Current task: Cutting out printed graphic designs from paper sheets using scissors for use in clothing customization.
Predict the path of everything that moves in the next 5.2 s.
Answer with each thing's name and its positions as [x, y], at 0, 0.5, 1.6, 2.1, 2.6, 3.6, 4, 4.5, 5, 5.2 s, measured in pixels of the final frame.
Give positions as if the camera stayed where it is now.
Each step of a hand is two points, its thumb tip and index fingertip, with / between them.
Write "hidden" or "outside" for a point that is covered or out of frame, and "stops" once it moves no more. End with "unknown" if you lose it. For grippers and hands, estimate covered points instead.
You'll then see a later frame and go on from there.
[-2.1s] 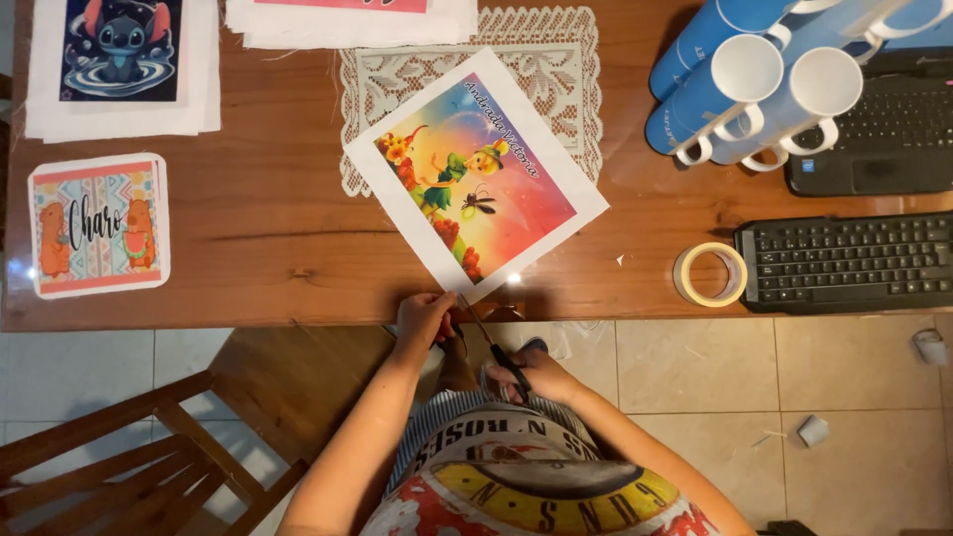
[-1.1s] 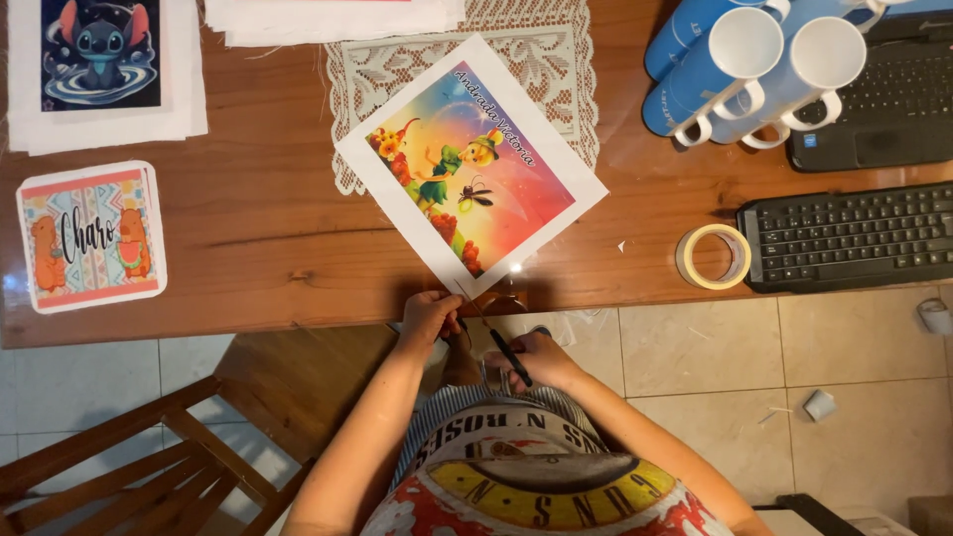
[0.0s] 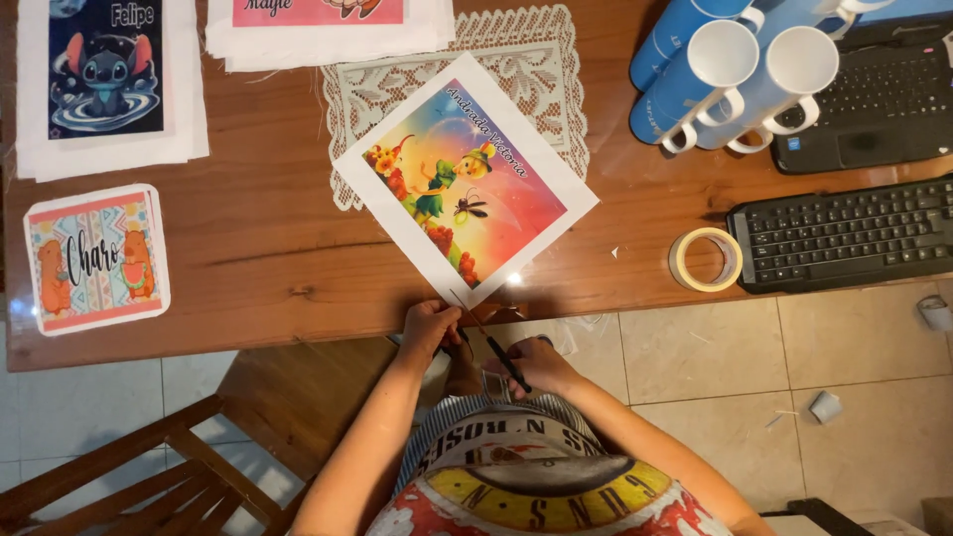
Tinker Bell printed paper sheet: [466, 180] [466, 183] [467, 183] [469, 184] [471, 189] [472, 199] [472, 203] [472, 209] [474, 217] [474, 220]
left hand: [459, 316]/[458, 324] [461, 316]/[457, 326] [461, 315]/[455, 323] [463, 318]/[458, 323] [466, 323]/[461, 331] [476, 334]/[475, 338] [479, 336]/[476, 341] [480, 343]/[481, 345] [479, 348]/[481, 348] [459, 330]/[460, 343]
right hand: [494, 374]/[502, 383] [495, 372]/[504, 382] [501, 370]/[506, 383] [497, 367]/[507, 382] [499, 361]/[502, 363] [497, 362]/[504, 372] [495, 362]/[507, 373] [494, 364]/[503, 373] stops

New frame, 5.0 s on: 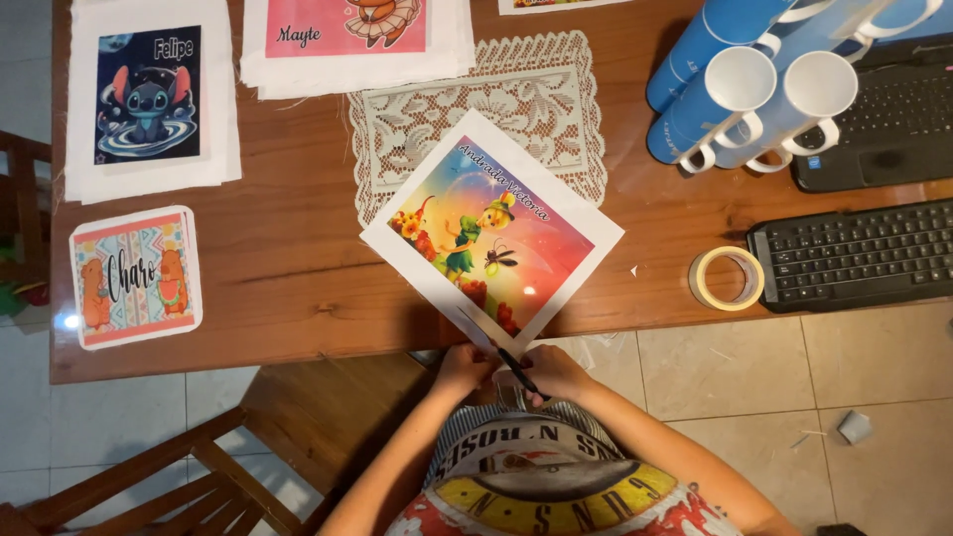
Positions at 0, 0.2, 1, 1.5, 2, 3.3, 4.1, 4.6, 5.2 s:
Tinker Bell printed paper sheet: [491, 234] [491, 237] [492, 242] [492, 243] [492, 246] [496, 255] stops
black-handled scissors: [503, 354] [503, 357] [506, 358] [502, 356] [497, 353] [485, 348] stops
left hand: [496, 363]/[498, 363] [477, 345]/[477, 359] [481, 340]/[475, 356] [481, 344]/[477, 355] [485, 347]/[483, 355] [487, 351]/[488, 357] [492, 358]/[491, 362] [488, 358]/[489, 365] [447, 322]/[450, 333]
right hand: [514, 378]/[519, 392] [513, 390]/[521, 396] [510, 386]/[522, 396] [512, 383]/[518, 393] [509, 377]/[513, 387] [491, 373]/[495, 378] [493, 367]/[497, 378] [488, 363]/[496, 377] [496, 360]/[498, 375]

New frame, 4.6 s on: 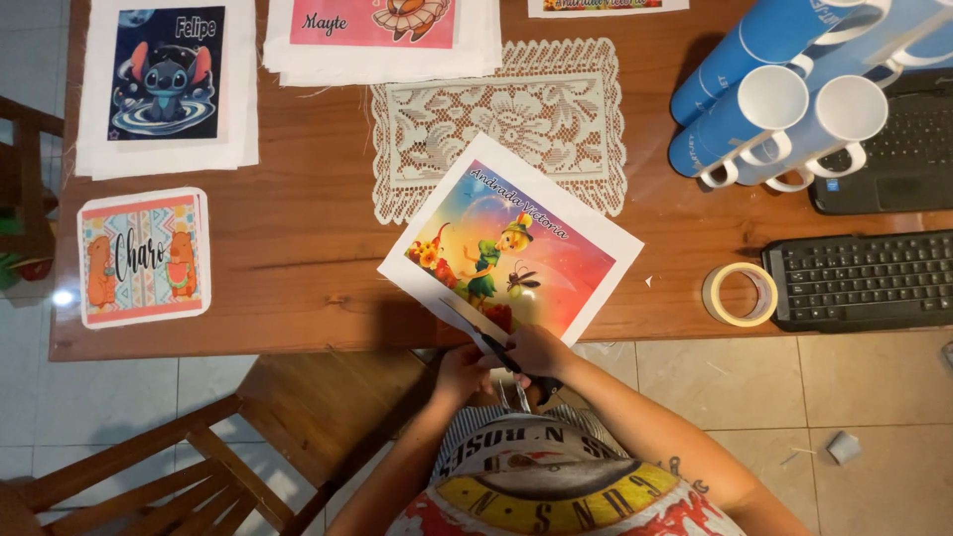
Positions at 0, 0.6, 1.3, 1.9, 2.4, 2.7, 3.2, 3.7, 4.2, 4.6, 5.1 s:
black-handled scissors: [493, 344] [491, 343] [486, 338] [481, 335] [474, 333] [471, 331] [465, 326] [458, 322] [450, 315] [445, 311] [441, 307]
left hand: [494, 358]/[494, 365] [456, 319]/[458, 330] [457, 321]/[457, 332] [456, 324]/[458, 333] [457, 323]/[460, 333] [457, 323]/[459, 337] [455, 323]/[459, 336] [457, 326]/[462, 334] [457, 329]/[458, 331] [455, 337]/[462, 334] [456, 333]/[461, 341]
right hand: [498, 363]/[505, 377] [506, 360]/[507, 375] [490, 360]/[501, 369] [495, 350]/[497, 359] [482, 349]/[488, 358] [478, 347]/[482, 355] [474, 341]/[479, 353] [472, 336]/[475, 347] [466, 334]/[467, 346] [460, 329]/[462, 336] [458, 324]/[461, 336]

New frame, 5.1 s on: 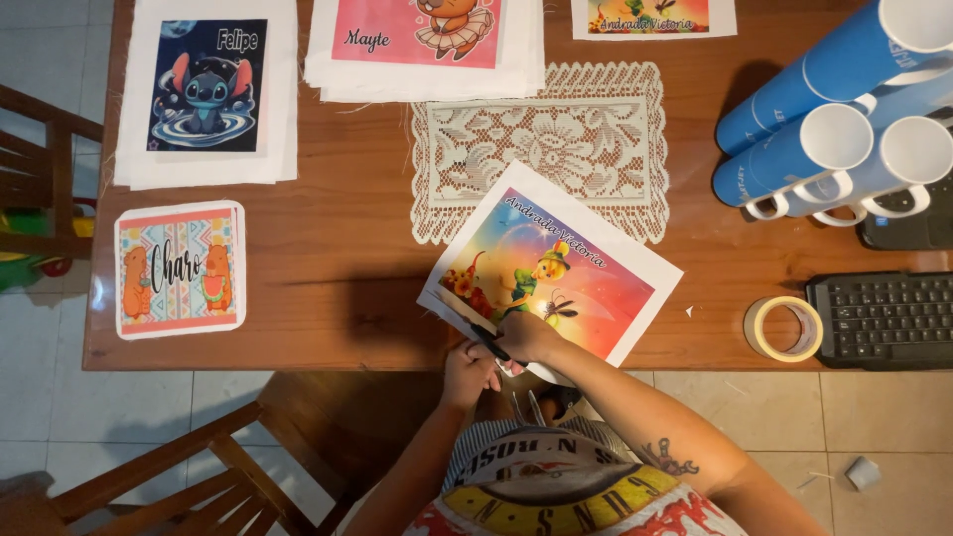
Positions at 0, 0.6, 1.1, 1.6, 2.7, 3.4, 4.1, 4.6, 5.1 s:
Tinker Bell printed paper sheet: [549, 281] [550, 280] [552, 281] [554, 282] [548, 257] [549, 257] [549, 257] [553, 281] [512, 263]
black-handled scissors: [479, 331] [470, 325] [464, 320] [458, 317] [524, 253] [656, 406] [773, 405] [741, 386] [726, 382]
white paper offcut strip: hidden hidden hidden [513, 364] [545, 401] [592, 401] [665, 380] stops
left hand: [490, 355]/[494, 363] [498, 347]/[504, 362] [497, 351]/[504, 360] [500, 349]/[501, 354] [557, 425]/[549, 422] [624, 421]/[621, 419] [678, 406]/[672, 385] [594, 368]/[596, 342] [544, 276]/[528, 242]
right hand: [497, 348]/[499, 361] [485, 342]/[490, 353] [480, 335]/[485, 341] [469, 337]/[479, 339] [539, 273]/[541, 252] [636, 425]/[651, 413] [756, 423]/[790, 422] [715, 397]/[747, 394] [702, 392]/[714, 404]

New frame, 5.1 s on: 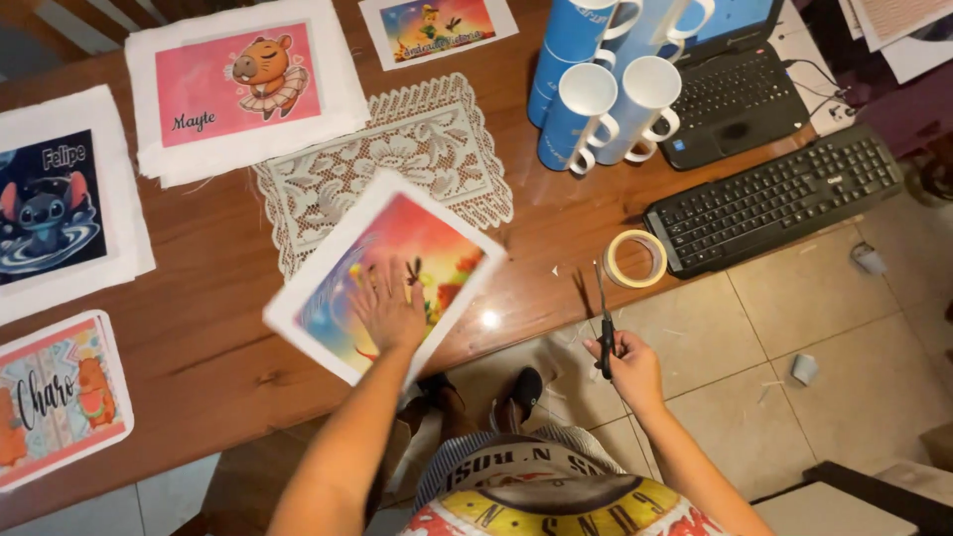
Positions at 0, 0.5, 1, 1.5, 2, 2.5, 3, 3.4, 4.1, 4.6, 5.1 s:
Tinker Bell printed paper sheet: [386, 283] [393, 282] [393, 285] [400, 254] [418, 243] stops
black-handled scissors: [606, 326] [648, 365] [657, 371] [659, 373] [605, 371] [523, 377] [480, 392] [467, 383] [454, 390] stops
left hand: [420, 286]/[396, 259] [593, 356]/[613, 322] [467, 312]/[476, 269] [478, 233]/[458, 202] [453, 279]/[439, 262] [396, 337]/[384, 334] [399, 338]/[386, 336] [396, 354]/[412, 366] [416, 356]/[415, 366] stops
right hand: [588, 342]/[604, 350] [626, 379]/[636, 386] [636, 385]/[645, 386] [637, 387]/[646, 387] [595, 397]/[598, 386] [524, 400]/[543, 419] [478, 416]/[496, 427] [463, 406]/[478, 417] [447, 412]/[467, 424] [438, 417]/[462, 428] [435, 418]/[462, 429]

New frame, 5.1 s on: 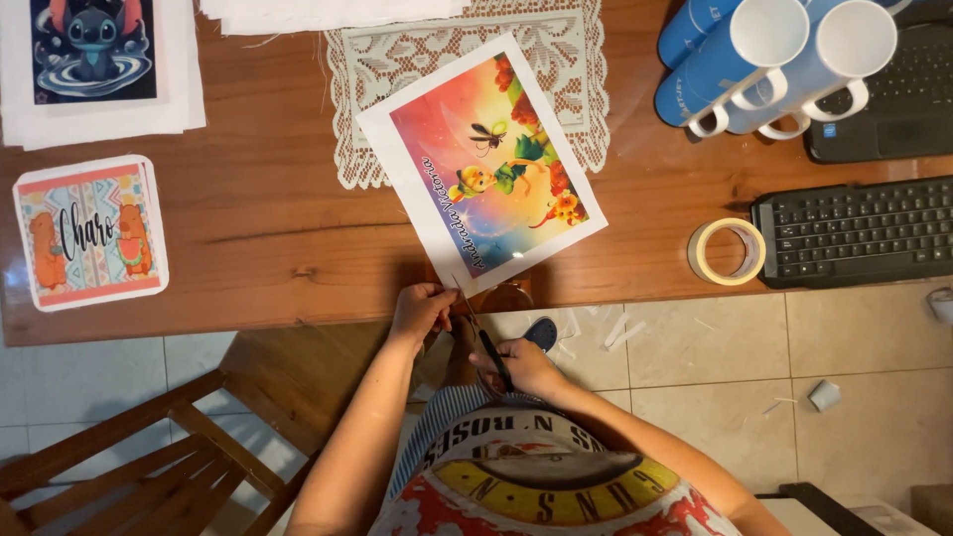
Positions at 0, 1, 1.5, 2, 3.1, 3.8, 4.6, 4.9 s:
Tinker Bell printed paper sheet: [482, 165] [483, 170] [482, 176] [482, 180] [482, 184] [483, 191] stops
black-handled scissors: [485, 339] [480, 334] [478, 332] [475, 328] [466, 315] [461, 307] [452, 297] [450, 296]
left hand: [459, 294]/[456, 303] [457, 300]/[452, 308] [458, 309]/[453, 316] [455, 316]/[453, 323] [456, 322]/[455, 326] [456, 323]/[457, 325] [450, 337]/[453, 335] [458, 337]/[461, 323]
right hand: [465, 361]/[489, 378] [461, 355]/[487, 373] [459, 353]/[486, 371] [457, 351]/[485, 370] [444, 340]/[473, 358] [455, 335]/[468, 346] [445, 323]/[456, 335] [449, 324]/[457, 337]

